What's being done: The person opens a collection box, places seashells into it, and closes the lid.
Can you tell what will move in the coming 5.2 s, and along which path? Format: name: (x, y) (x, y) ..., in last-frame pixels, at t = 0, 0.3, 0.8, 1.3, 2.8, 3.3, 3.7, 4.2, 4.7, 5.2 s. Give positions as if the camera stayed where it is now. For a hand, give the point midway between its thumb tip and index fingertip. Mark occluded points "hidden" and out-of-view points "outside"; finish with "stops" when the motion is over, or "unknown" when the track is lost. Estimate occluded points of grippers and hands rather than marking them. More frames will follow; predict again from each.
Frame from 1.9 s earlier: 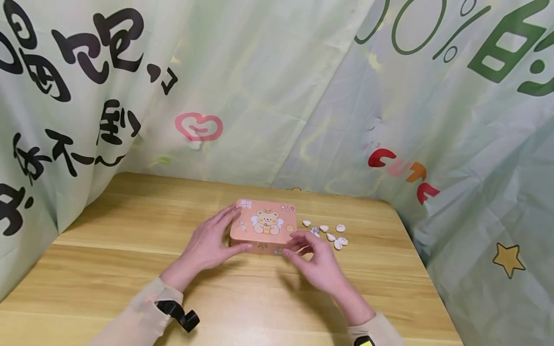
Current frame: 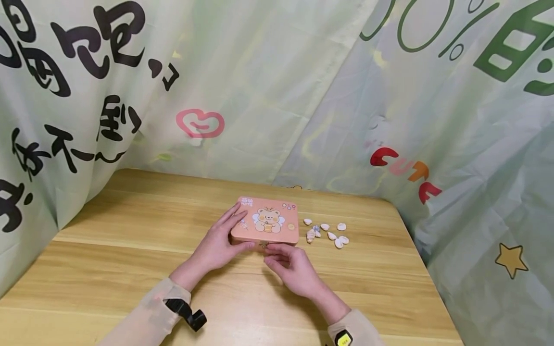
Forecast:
right hand: (269, 256) (269, 256) (268, 253) (268, 252) (275, 241) (295, 235) (307, 226) (296, 219) (298, 205) (299, 197)

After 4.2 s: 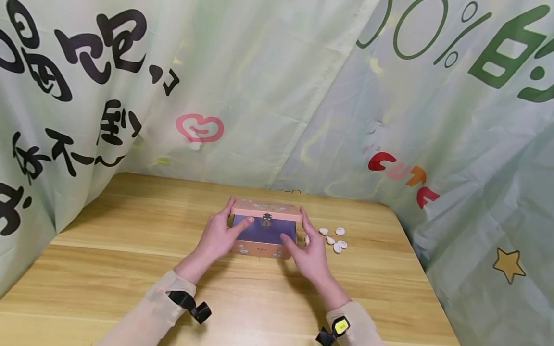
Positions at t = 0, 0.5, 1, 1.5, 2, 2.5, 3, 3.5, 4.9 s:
left hand: (246, 206) (246, 200) (252, 195) (252, 190) (252, 186) (251, 188) (251, 192) (251, 194) (250, 196)
right hand: (295, 223) (297, 209) (297, 201) (297, 192) (295, 190) (294, 191) (294, 196) stops

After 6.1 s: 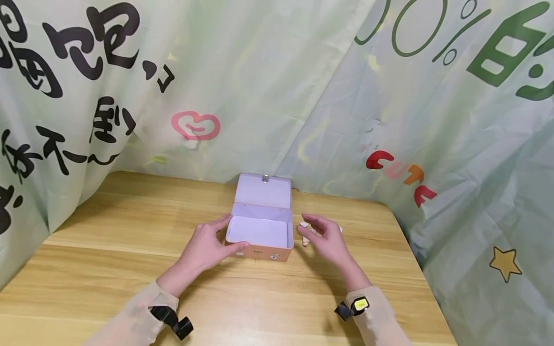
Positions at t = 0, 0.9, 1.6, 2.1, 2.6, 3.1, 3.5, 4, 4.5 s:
beige spiral conch shell: (306, 240) (305, 238) (303, 237) (304, 235) (304, 226) (298, 220) (283, 216) (263, 216) (257, 216)
right hand: (306, 222) (308, 237) (308, 238) (308, 236) (309, 226) (302, 220) (287, 217) (266, 218) (259, 220)

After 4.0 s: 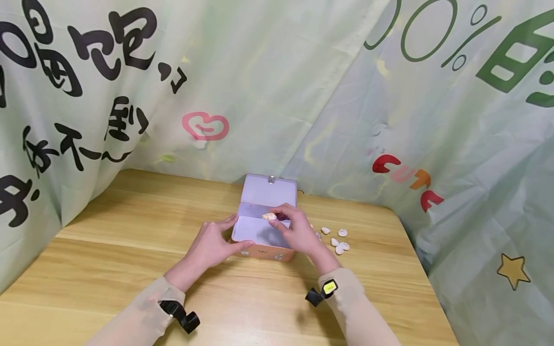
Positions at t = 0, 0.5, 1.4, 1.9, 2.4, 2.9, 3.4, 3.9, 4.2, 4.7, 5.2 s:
beige spiral conch shell: (269, 216) (264, 217) (241, 228) stops
small white seashell: (308, 226) (308, 226) (308, 226) (308, 226) (308, 226) (308, 226) (310, 226) (308, 215) (300, 213) (277, 217) (265, 220)
right hand: (273, 218) (265, 220) (271, 221) (300, 215) (318, 222) (312, 227) (312, 228) (310, 217) (301, 216) (277, 222) (265, 225)

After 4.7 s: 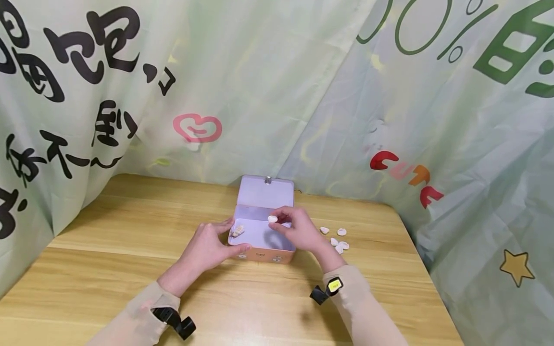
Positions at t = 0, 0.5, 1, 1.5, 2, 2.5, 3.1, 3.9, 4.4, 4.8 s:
small white seashell: (273, 218) (261, 222) (259, 226) (264, 236) (269, 245) stops
small white seashell: (317, 240) (317, 240) (317, 240) (317, 240) (317, 240) (317, 240) (317, 239) (315, 240) (315, 234) (314, 227)
right hand: (274, 224) (261, 227) (260, 232) (261, 227) (275, 221) (310, 221) (321, 239) (320, 242) (319, 238) (318, 230)

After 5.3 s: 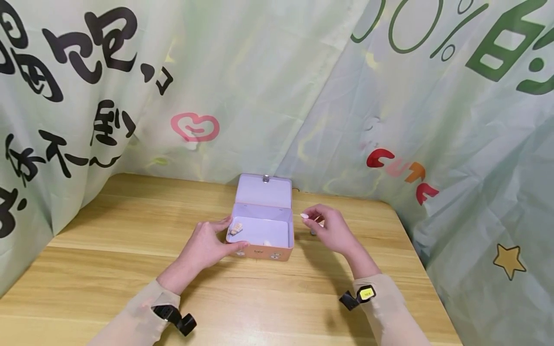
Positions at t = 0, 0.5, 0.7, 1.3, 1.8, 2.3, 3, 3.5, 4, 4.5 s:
small white seashell: (305, 215) (289, 212) (282, 214) (263, 218) (259, 220) (262, 225) (265, 233) stops
right hand: (307, 219) (292, 217) (285, 218) (266, 223) (261, 225) (260, 226) (289, 215) (311, 218) (316, 230) (315, 234)

